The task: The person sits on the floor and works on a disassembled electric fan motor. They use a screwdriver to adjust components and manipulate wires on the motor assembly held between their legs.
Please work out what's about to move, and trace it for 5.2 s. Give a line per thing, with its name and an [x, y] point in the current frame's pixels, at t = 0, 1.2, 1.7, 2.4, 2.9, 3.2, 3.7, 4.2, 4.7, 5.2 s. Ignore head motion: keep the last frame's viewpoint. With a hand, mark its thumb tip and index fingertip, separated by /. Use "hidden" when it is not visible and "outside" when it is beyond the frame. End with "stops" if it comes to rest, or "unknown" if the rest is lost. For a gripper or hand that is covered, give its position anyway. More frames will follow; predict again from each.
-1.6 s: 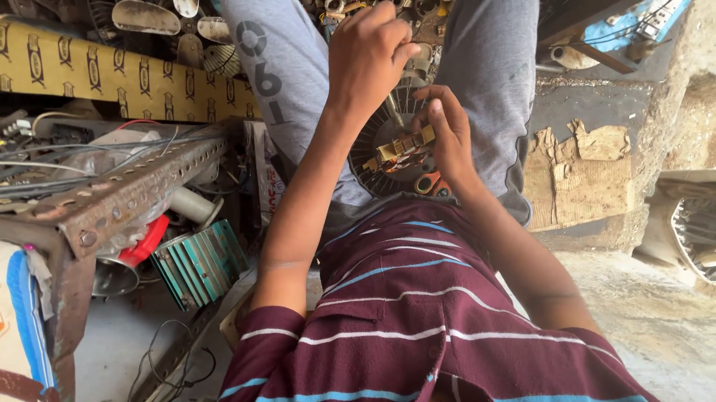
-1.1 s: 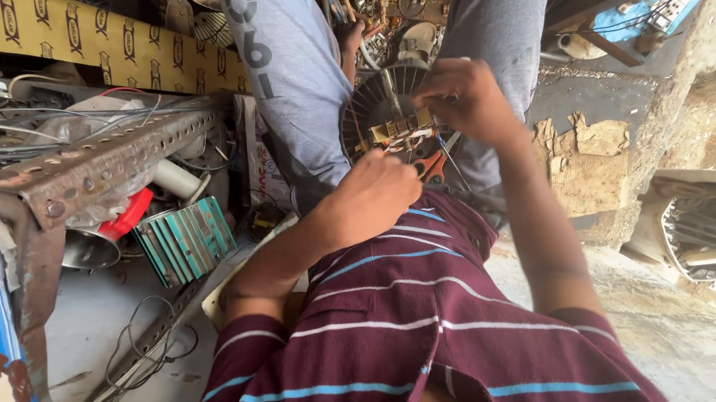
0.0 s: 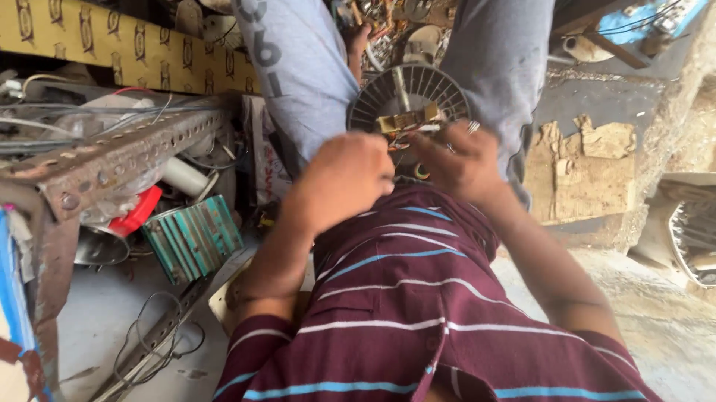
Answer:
small thin silvery tool: [473, 127] hidden [469, 131] [502, 89] [504, 77] [506, 70] [487, 102] [470, 131] stops
left hand: [388, 183]/[375, 177] [429, 25]/[417, 18] [386, 160]/[374, 161] [402, 183]/[393, 185] [460, 30]/[449, 35] [399, 186]/[392, 187] [436, 24]/[421, 27] [402, 183]/[393, 179] [390, 91]/[377, 78] unknown
right hand: [425, 146]/[413, 132] [434, 98]/[444, 91] [428, 153]/[413, 137] [445, 119]/[437, 111] [430, 64]/[437, 34] [450, 90]/[453, 79] [436, 95]/[450, 99] [423, 168]/[410, 148] [408, 175]/[406, 161] [414, 80]/[423, 59]

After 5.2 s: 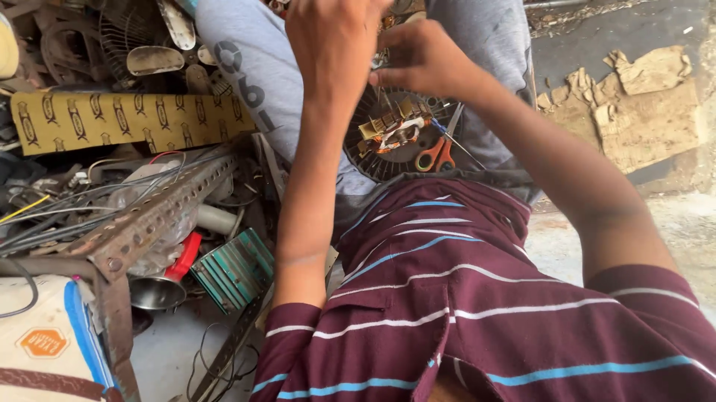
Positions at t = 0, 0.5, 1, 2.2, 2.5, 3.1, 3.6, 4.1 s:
small thin silvery tool: [451, 120] [451, 117] hidden hidden hidden [468, 96] [466, 87] hidden
right hand: [381, 81]/[387, 58] [410, 158]/[398, 141] [389, 83]/[389, 75] [389, 84]/[382, 84] [405, 99]/[392, 93] [408, 121]/[415, 112] [417, 119]/[409, 111] [396, 79]/[400, 66]

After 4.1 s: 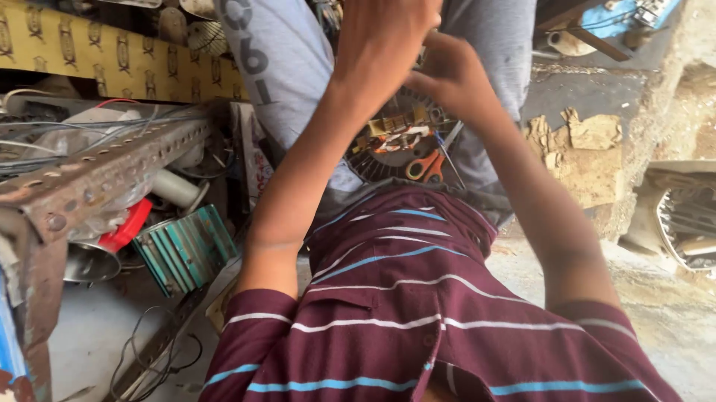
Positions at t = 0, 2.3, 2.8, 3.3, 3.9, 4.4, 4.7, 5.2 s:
small thin silvery tool: hidden [457, 131] [491, 100] [478, 117] [462, 138] stops
right hand: [412, 82]/[418, 71] [413, 152]/[415, 142] [434, 126]/[417, 116] [413, 79]/[417, 62] [410, 161]/[408, 141] [408, 100]/[399, 98] [422, 107]/[414, 103] [409, 173]/[409, 142]

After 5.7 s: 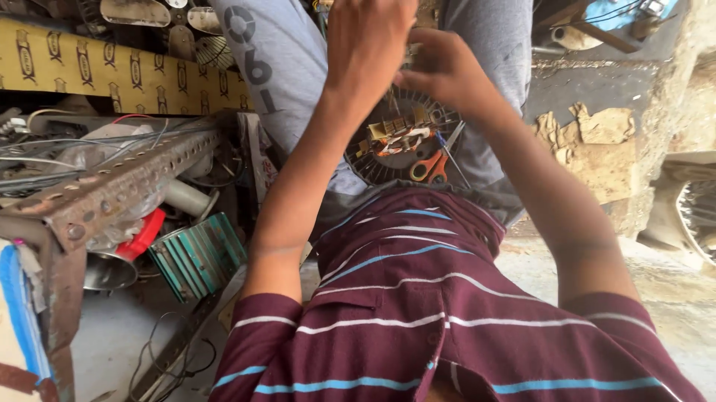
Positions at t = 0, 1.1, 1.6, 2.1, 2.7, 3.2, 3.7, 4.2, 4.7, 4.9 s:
small thin silvery tool: hidden hidden [453, 135] hidden hidden [454, 137] [456, 136] [458, 136] [468, 27] [457, 43]
left hand: [408, 11]/[401, 5] [426, 66]/[416, 65] [370, 80]/[359, 85] [419, 168]/[408, 170] [419, 22]/[408, 30] [376, 126]/[364, 123] [424, 76]/[411, 80] [400, 183]/[395, 178] [404, 130]/[398, 106] [423, 174]/[421, 161]
right hand: [404, 80]/[405, 62] [412, 81]/[407, 66] [408, 168]/[404, 144] [428, 105]/[422, 99] [415, 85]/[424, 73] [412, 168]/[407, 151] [408, 94]/[404, 82] [416, 163]/[411, 155] [423, 84]/[424, 75] [422, 101]/[422, 93]

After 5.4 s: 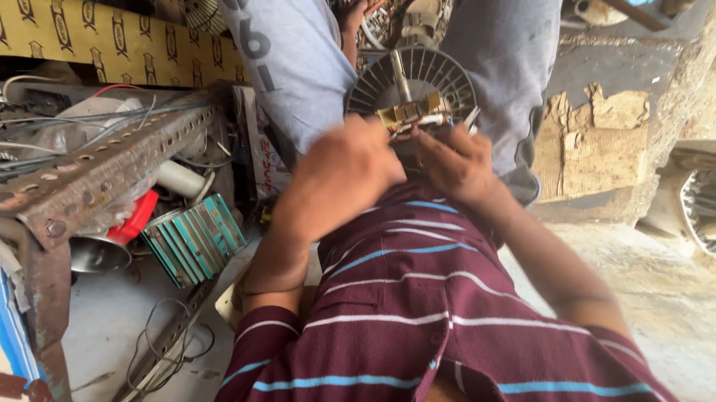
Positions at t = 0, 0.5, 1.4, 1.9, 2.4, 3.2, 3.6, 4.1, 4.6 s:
small thin silvery tool: [471, 118] hidden hidden [474, 121] hidden hidden [491, 107] [484, 113] [477, 119]
left hand: [388, 173]/[380, 173] outside outside [400, 176]/[386, 173] [455, 17]/[441, 21] unknown
right hand: [419, 154]/[414, 133] [413, 63]/[417, 47] [431, 74]/[434, 69] [431, 143]/[419, 126] [423, 66]/[428, 48] [422, 60]/[422, 40] [438, 130]/[432, 119] [428, 76]/[426, 62] [436, 153]/[429, 144]

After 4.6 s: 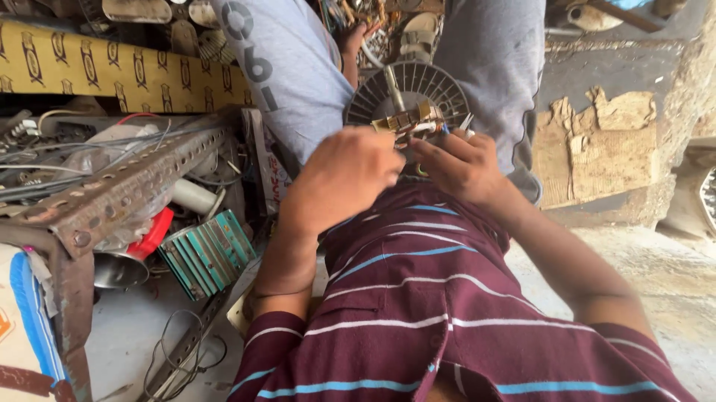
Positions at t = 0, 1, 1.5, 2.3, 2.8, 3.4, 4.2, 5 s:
small thin silvery tool: [465, 123] [464, 123] [470, 117] [482, 107] [495, 75] hidden hidden hidden
left hand: [403, 178]/[394, 175] [377, 193]/[371, 186] unknown
right hand: [429, 158]/[421, 149] [416, 156]/[409, 137] [417, 84]/[421, 72] [419, 130]/[433, 118] [433, 108]/[429, 96] [404, 80]/[409, 60] [409, 89]/[414, 61] [423, 104]/[436, 93]

